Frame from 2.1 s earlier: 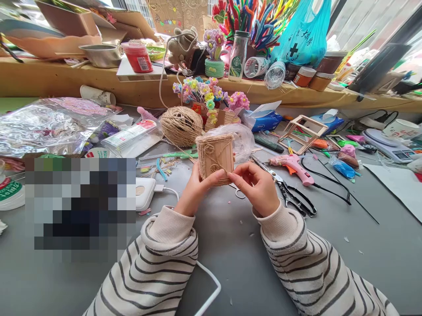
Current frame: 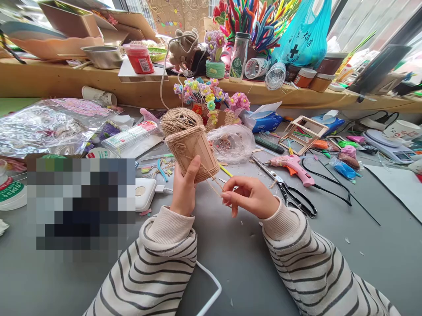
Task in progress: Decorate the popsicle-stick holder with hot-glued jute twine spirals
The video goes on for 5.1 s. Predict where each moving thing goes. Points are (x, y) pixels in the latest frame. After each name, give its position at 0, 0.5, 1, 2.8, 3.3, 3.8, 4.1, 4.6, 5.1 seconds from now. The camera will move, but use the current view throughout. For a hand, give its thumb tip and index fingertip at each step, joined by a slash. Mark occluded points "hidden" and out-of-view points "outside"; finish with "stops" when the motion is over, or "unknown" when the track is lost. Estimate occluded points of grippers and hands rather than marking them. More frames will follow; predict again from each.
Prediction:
twine-decorated popsicle-stick holder: (193, 154) (211, 161) (215, 164) (219, 160) (220, 161) (213, 158) (208, 154) (213, 158) (220, 162)
loose strand of jute twine: (218, 185) (223, 193) (229, 198) (233, 198) (234, 201) (230, 194) (226, 191) (228, 195) (234, 206)
left hand: (200, 157)/(196, 144) (217, 161)/(218, 154) (221, 170)/(213, 157) (235, 181)/(218, 159) (235, 183)/(212, 157) (227, 175)/(210, 156) (223, 169)/(212, 152) (229, 175)/(211, 156) (236, 185)/(215, 156)
right hand: (223, 198)/(226, 199) (231, 182)/(234, 183) (224, 186)/(228, 184) (234, 177)/(235, 180) (241, 173)/(242, 175) (275, 150)/(275, 164) (294, 143)/(287, 165) (261, 158)/(262, 162) (231, 182)/(235, 182)

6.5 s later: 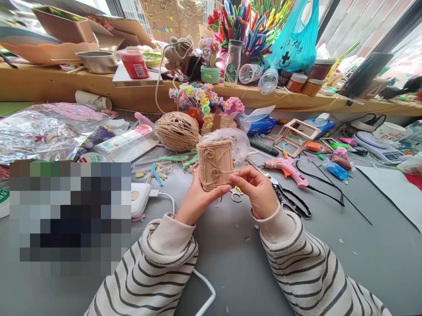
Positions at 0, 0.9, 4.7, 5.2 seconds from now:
left hand: (229, 185)/(216, 163) (229, 186)/(218, 158) (221, 178)/(206, 158) unknown
right hand: (230, 178)/(235, 179) (238, 175)/(241, 172) (234, 185)/(226, 181) (235, 186)/(225, 181)

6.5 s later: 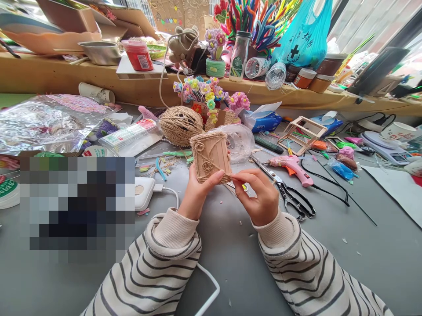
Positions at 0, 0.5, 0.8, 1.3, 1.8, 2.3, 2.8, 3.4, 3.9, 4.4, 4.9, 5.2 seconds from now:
twine-decorated popsicle-stick holder: (211, 157) (215, 157) (212, 157) (209, 158) (204, 156) (198, 155) (192, 153) (190, 153) (198, 155) (196, 155) (197, 155) (203, 157)
small silver scissors: (234, 190) (234, 190) (234, 190) (234, 190) (234, 190) (234, 190) (236, 190) (248, 171) (254, 167) (305, 151) (266, 162) (242, 173)
left hand: (226, 170)/(214, 149) (222, 169)/(218, 152) (225, 171)/(220, 150) (224, 169)/(217, 150) (221, 169)/(209, 150) (217, 170)/(194, 153) (211, 164)/(192, 150) (208, 163)/(189, 151) (219, 168)/(194, 153) (212, 165)/(194, 154) (214, 165)/(196, 154) (219, 168)/(202, 155)
right hand: (238, 182)/(231, 177) (241, 182)/(232, 175) (241, 184)/(230, 177) (238, 183)/(231, 177) (235, 185)/(227, 178) (243, 176)/(237, 172) (242, 191)/(242, 191) (239, 177)/(245, 185) (238, 174)/(239, 178) (289, 150)/(283, 164) (248, 170)/(245, 171) (227, 182)/(228, 188)

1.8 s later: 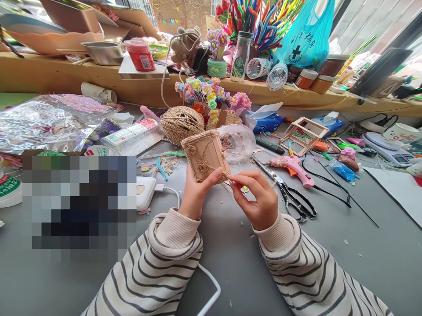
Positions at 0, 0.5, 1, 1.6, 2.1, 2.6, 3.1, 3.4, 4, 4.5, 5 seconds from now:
twine-decorated popsicle-stick holder: (206, 156) (199, 155) (194, 153) (191, 153) (200, 155) (197, 155) (199, 155) (205, 157) (194, 154) stops
small silver scissors: (236, 189) (236, 189) (237, 190) (250, 171) (255, 167) (308, 152) (268, 162) (244, 174) (223, 196) stops
left hand: (223, 170)/(210, 150) (218, 170)/(195, 153) (213, 164)/(193, 150) (209, 163)/(190, 151) (220, 169)/(196, 153) (214, 165)/(195, 154) (215, 165)/(197, 154) (220, 168)/(203, 155) (211, 165)/(193, 154) (213, 167)/(196, 156) (214, 168)/(197, 157)
right hand: (237, 185)/(228, 178) (244, 177)/(239, 172) (243, 191)/(243, 191) (241, 178)/(246, 185) (240, 174)/(240, 179) (291, 151)/(285, 165) (250, 171)/(247, 172) (229, 183)/(229, 188) (230, 213)/(216, 228) (227, 206)/(209, 224) (227, 205)/(211, 222)

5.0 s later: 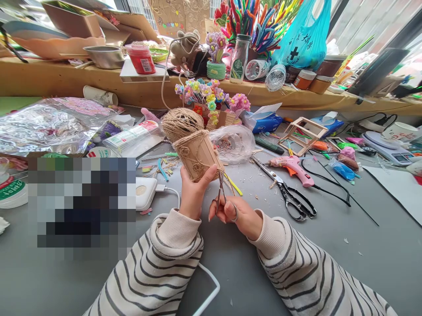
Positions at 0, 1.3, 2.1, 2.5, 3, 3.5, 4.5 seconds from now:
loose strand of jute twine: (229, 184) (229, 184) (233, 178) stops
right hand: (226, 204)/(211, 222) (226, 203)/(211, 222) (221, 203)/(218, 215) (217, 201)/(226, 213) (214, 203)/(235, 211) (213, 202)/(235, 212) (215, 199)/(233, 213)

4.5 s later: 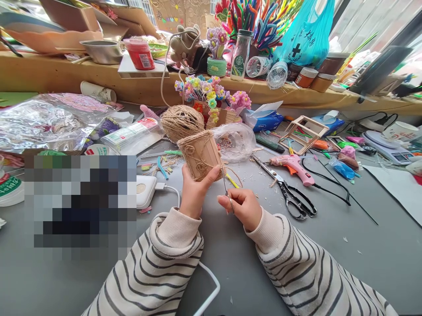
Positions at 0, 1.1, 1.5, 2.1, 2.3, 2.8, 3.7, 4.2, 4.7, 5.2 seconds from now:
twine-decorated popsicle-stick holder: (200, 155) (199, 155) (201, 158) (200, 160) (200, 161) (200, 161) (212, 162) (219, 163) (217, 163) (218, 167)
loose strand of jute twine: (235, 176) (233, 178) (236, 174) (234, 174) (235, 175) (243, 202) stops
right hand: (216, 198)/(234, 212) (214, 199)/(233, 211) (216, 200)/(232, 213) (215, 201)/(232, 213) (214, 201)/(234, 212) (214, 200)/(232, 213) (240, 175)/(233, 162) (238, 172)/(230, 165) (230, 182)/(231, 165) (235, 179)/(233, 166)

